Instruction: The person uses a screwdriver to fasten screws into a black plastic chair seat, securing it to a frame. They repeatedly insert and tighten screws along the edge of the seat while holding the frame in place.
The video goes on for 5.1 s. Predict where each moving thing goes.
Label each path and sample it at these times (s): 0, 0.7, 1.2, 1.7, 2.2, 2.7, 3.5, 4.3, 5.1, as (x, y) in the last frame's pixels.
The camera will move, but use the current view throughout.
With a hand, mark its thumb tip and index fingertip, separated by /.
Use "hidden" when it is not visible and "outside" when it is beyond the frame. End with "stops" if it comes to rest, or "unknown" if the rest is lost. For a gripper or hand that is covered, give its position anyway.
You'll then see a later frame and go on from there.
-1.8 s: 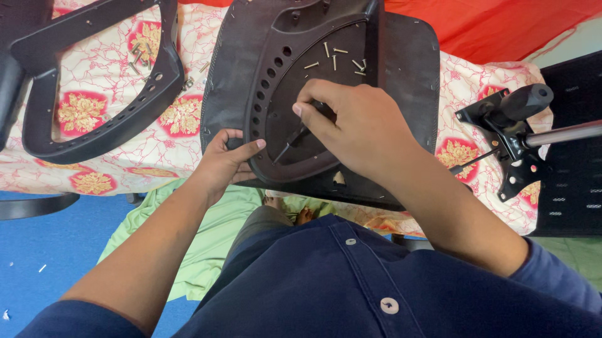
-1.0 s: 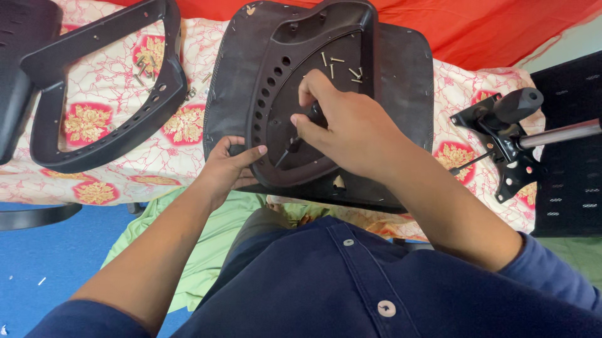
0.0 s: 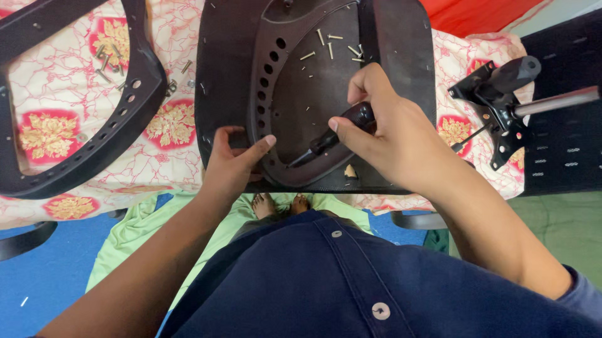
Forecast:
black-handled screwdriver: (334, 134) (342, 136) (332, 138) (323, 139) (331, 131) (330, 137) (324, 142) (347, 127) (330, 128)
left hand: (270, 140)/(247, 132) (297, 200)/(286, 163) (297, 203)/(286, 163) (298, 204)/(287, 160) (298, 203)/(286, 163) (298, 203)/(285, 162) (286, 195)/(288, 161) (294, 199)/(279, 164) (296, 199)/(282, 162)
right hand: (335, 126)/(358, 98) (386, 100)/(361, 109) (367, 74)/(340, 130) (351, 92)/(335, 106) (368, 76)/(345, 101) (361, 81)/(336, 117) (350, 83)/(333, 114) (391, 78)/(358, 101) (342, 89)/(352, 92)

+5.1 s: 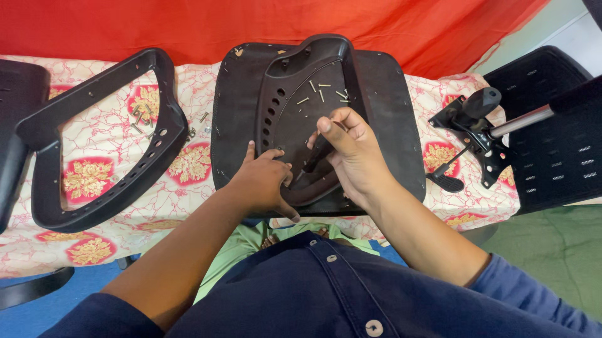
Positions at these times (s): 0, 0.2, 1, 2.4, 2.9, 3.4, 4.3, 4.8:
right hand: (323, 122)/(333, 124) (324, 124)/(333, 126) (318, 128)/(301, 135) (346, 109)/(325, 120) (350, 103)/(337, 120) (339, 115)/(332, 121) (351, 113)/(329, 129) (342, 116)/(333, 123)

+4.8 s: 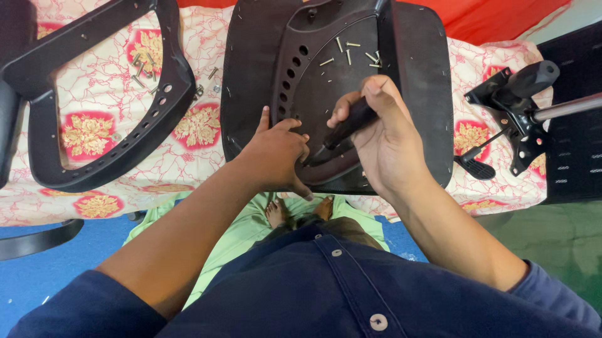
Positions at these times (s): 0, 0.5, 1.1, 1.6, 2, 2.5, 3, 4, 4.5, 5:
left hand: (303, 204)/(294, 165) (305, 202)/(290, 167) (302, 204)/(291, 165) (304, 202)/(292, 165) (306, 203)/(293, 165) (306, 199)/(298, 166) (295, 189)/(295, 170) (298, 206)/(290, 171) (297, 203)/(291, 165) (291, 203)/(301, 163)
right hand: (377, 86)/(364, 95) (377, 84)/(360, 100) (379, 79)/(361, 92) (390, 83)/(358, 107) (388, 85)/(373, 99) (383, 73)/(364, 101) (368, 73)/(346, 117) (372, 81)/(347, 94) (374, 86)/(350, 111) (367, 91)/(356, 104)

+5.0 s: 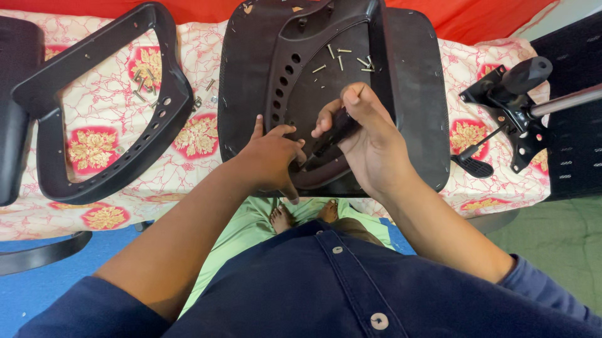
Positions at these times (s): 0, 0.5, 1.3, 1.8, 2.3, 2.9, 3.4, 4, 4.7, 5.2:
black-handled screwdriver: (330, 137) (336, 132) (321, 137) (324, 139) (331, 141) (335, 138) (330, 133) (339, 129) (392, 125) (392, 142)
left hand: (291, 207)/(300, 167) (288, 205)/(294, 172) (289, 206)/(299, 169) (290, 199)/(301, 176) (285, 206)/(297, 174) (284, 205)/(296, 174) (286, 205)/(298, 171) (290, 204)/(298, 170) (301, 178)/(297, 176) (315, 154)/(317, 146)
right hand: (356, 93)/(347, 106) (368, 83)/(346, 105) (346, 93)/(333, 111) (340, 90)/(332, 106) (353, 95)/(341, 110) (366, 87)/(342, 113) (364, 77)/(337, 110) (376, 71)/(349, 104) (446, 72)/(419, 100) (447, 92)/(418, 120)

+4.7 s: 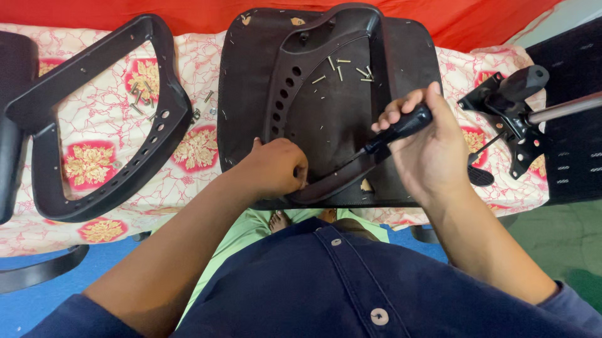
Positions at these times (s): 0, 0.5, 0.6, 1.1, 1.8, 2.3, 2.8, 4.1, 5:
black-handled screwdriver: (388, 135) (388, 151) (386, 151) (368, 150) (372, 147) (366, 146) (368, 149) (372, 143) (375, 139)
left hand: (299, 187)/(296, 185) (313, 163)/(314, 155) (320, 165)/(322, 149) (347, 226)/(320, 185) (337, 211)/(325, 186) (334, 211)/(325, 182) (333, 211)/(325, 174) (332, 196)/(298, 176) (336, 183)/(316, 138)
right hand: (438, 85)/(413, 111) (439, 103)/(413, 129) (433, 103)/(407, 130) (403, 108)/(385, 120) (397, 98)/(378, 129) (393, 110)/(380, 117) (391, 109)/(373, 129) (403, 108)/(385, 116) (406, 104)/(381, 116)

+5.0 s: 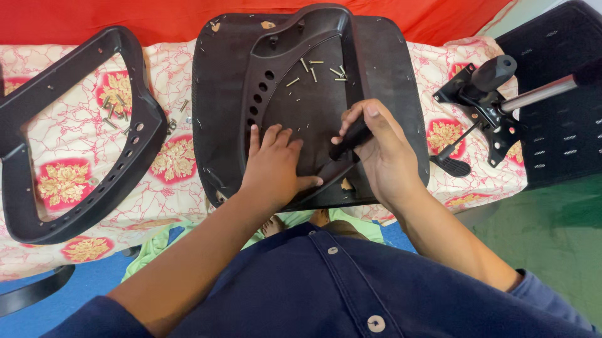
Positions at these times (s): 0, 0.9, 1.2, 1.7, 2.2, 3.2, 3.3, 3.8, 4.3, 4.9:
black-handled screwdriver: (349, 140) (337, 148) (339, 147) (342, 144) (344, 144) (344, 142) (342, 141) (346, 140) (350, 137) (349, 143)
left hand: (319, 185)/(296, 142) (319, 211)/(308, 184) (322, 209)/(309, 186) stops
right hand: (376, 104)/(353, 117) (360, 105)/(345, 119) (372, 93)/(351, 114) (375, 93)/(346, 109) (372, 90)/(350, 113) (365, 100)/(355, 109) (370, 96)/(349, 112) (368, 92)/(357, 105) (386, 84)/(362, 103) (379, 93)/(363, 110)

